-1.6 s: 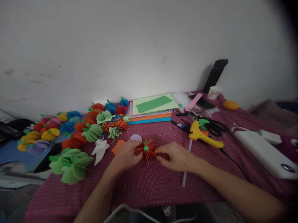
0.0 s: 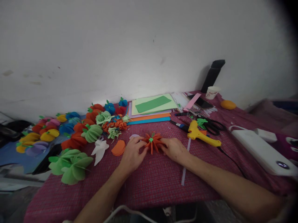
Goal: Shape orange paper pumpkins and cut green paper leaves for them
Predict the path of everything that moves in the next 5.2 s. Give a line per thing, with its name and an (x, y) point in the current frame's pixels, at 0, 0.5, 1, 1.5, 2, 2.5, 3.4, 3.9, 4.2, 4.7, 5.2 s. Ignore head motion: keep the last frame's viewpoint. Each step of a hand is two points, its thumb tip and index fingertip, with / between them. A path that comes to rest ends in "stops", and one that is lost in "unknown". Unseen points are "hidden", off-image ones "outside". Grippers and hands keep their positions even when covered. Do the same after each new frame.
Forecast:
left hand: (147, 147)/(149, 146) (147, 148)/(148, 148) (146, 148)/(146, 149) (146, 148)/(147, 148) (146, 148)/(146, 150) (146, 149)/(147, 150) (148, 149)/(146, 151) (140, 145)/(141, 142) (143, 145)/(144, 143) (148, 152)/(148, 152) (148, 150)/(147, 149)
right hand: (160, 145)/(159, 147) (158, 150)/(160, 150) (165, 148)/(164, 151) (162, 148)/(164, 148) (160, 148)/(160, 148) (158, 151)/(156, 150) (161, 149)/(154, 148) (160, 150)/(154, 148) (161, 148)/(154, 148) (160, 148)/(154, 146) (162, 147)/(154, 145)

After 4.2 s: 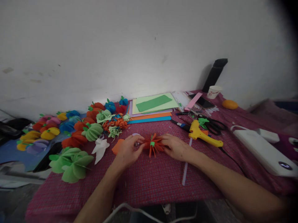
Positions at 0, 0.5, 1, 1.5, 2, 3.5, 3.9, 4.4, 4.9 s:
left hand: (144, 144)/(145, 142) (150, 151)/(149, 151) (149, 149)/(148, 148) (148, 147)/(148, 148) (148, 150)/(147, 150) (148, 148)/(147, 150) (147, 147)/(147, 149) (148, 149)/(145, 149) (145, 146)/(144, 148)
right hand: (162, 148)/(155, 147) (161, 148)/(155, 145) (163, 146)/(155, 144) (161, 145)/(156, 144) (161, 147)/(156, 144) (161, 145)/(160, 148) (163, 144)/(161, 148) (162, 148)/(158, 145) (164, 145)/(161, 147)

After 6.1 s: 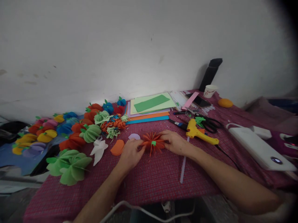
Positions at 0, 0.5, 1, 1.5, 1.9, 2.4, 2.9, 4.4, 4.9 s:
orange paper pumpkin: (153, 143) (152, 145) (152, 145) (152, 145) (152, 145) (153, 145) (152, 145) outside outside
left hand: (145, 146)/(146, 148) (141, 146)/(142, 145) (139, 145)/(141, 143) (148, 152)/(147, 147) (150, 154)/(149, 149) (150, 152)/(150, 151) (148, 148)/(147, 152) outside outside
right hand: (160, 143)/(156, 145) (161, 151)/(158, 147) (165, 149)/(161, 146) (165, 147)/(159, 146) (164, 147)/(159, 145) (164, 145)/(158, 145) (163, 146)/(158, 146) (107, 142)/(106, 144) (70, 173)/(69, 168)

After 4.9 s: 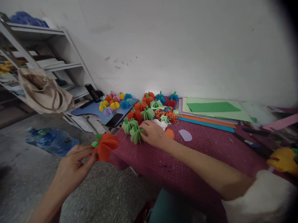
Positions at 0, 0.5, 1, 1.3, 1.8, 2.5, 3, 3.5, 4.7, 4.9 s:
orange paper pumpkin: (106, 146) (99, 148) (105, 147) (108, 147) (111, 145) (123, 138) (122, 142) (121, 142) (122, 136) (121, 136)
light green paper pumpkin: (137, 134) (138, 135) (143, 132) (146, 128) (145, 125) stops
left hand: (99, 154)/(99, 155) (93, 157)/(93, 156) (97, 155)/(99, 156) (101, 155)/(102, 158) (104, 153)/(106, 155) (117, 141)/(118, 144) (115, 146)/(115, 146) (114, 144)/(119, 141) (118, 129)/(120, 129) (117, 128)/(120, 128)
right hand: (142, 134)/(140, 131) (142, 132)/(140, 132) (148, 129)/(145, 130) (151, 125)/(149, 125) (149, 123)/(147, 123) (149, 127)/(147, 123) (139, 144)/(138, 143) (130, 148)/(133, 145) (127, 140)/(131, 141) (127, 140)/(130, 141)

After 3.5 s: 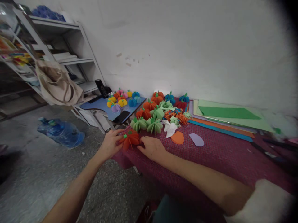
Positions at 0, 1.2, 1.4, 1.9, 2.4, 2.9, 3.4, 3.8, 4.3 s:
orange paper pumpkin: (130, 139) (131, 134) (130, 134) (130, 135) (131, 138) (174, 148) (184, 151) (191, 148) (188, 146)
left hand: (122, 142)/(127, 138) (128, 127)/(129, 127) (127, 125)/(129, 126) (117, 131)/(120, 127) (125, 135)/(129, 128) (165, 149)/(165, 140) (179, 154)/(173, 136) (188, 156)/(178, 132) (179, 152)/(176, 136)
right hand: (139, 147)/(142, 144) (136, 139)/(140, 140) (136, 139)/(138, 140) (140, 137)/(140, 134) (142, 139)/(140, 139) (187, 149)/(184, 148) (194, 158)/(193, 149) (197, 156)/(197, 148) (198, 155)/(196, 152)

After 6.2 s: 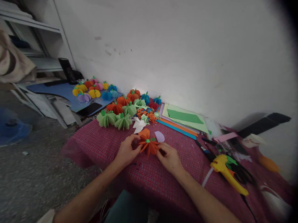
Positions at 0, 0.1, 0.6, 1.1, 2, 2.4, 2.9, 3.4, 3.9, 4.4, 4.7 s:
orange paper pumpkin: (149, 145) (149, 145) (149, 146) (147, 145) (148, 146) (148, 146) (160, 135) (174, 127) (179, 124) (176, 124) (173, 124)
left hand: (141, 145)/(142, 140) (142, 145)/(141, 138) (143, 144)/(144, 145) (141, 147)/(144, 146) (140, 146)/(143, 142) (141, 147)/(142, 141) (139, 135)/(137, 128) (171, 138)/(167, 132) (172, 127)/(169, 122) (169, 123)/(172, 123) (165, 120)/(168, 123)
right hand: (158, 151)/(153, 151) (158, 150)/(154, 150) (159, 151)/(155, 151) (153, 156)/(155, 157) (164, 148)/(163, 149) (159, 148)/(158, 139) (170, 140)/(171, 135) (183, 135)/(185, 132) (190, 132)/(193, 129) (185, 133)/(187, 131) (184, 135)/(184, 133)

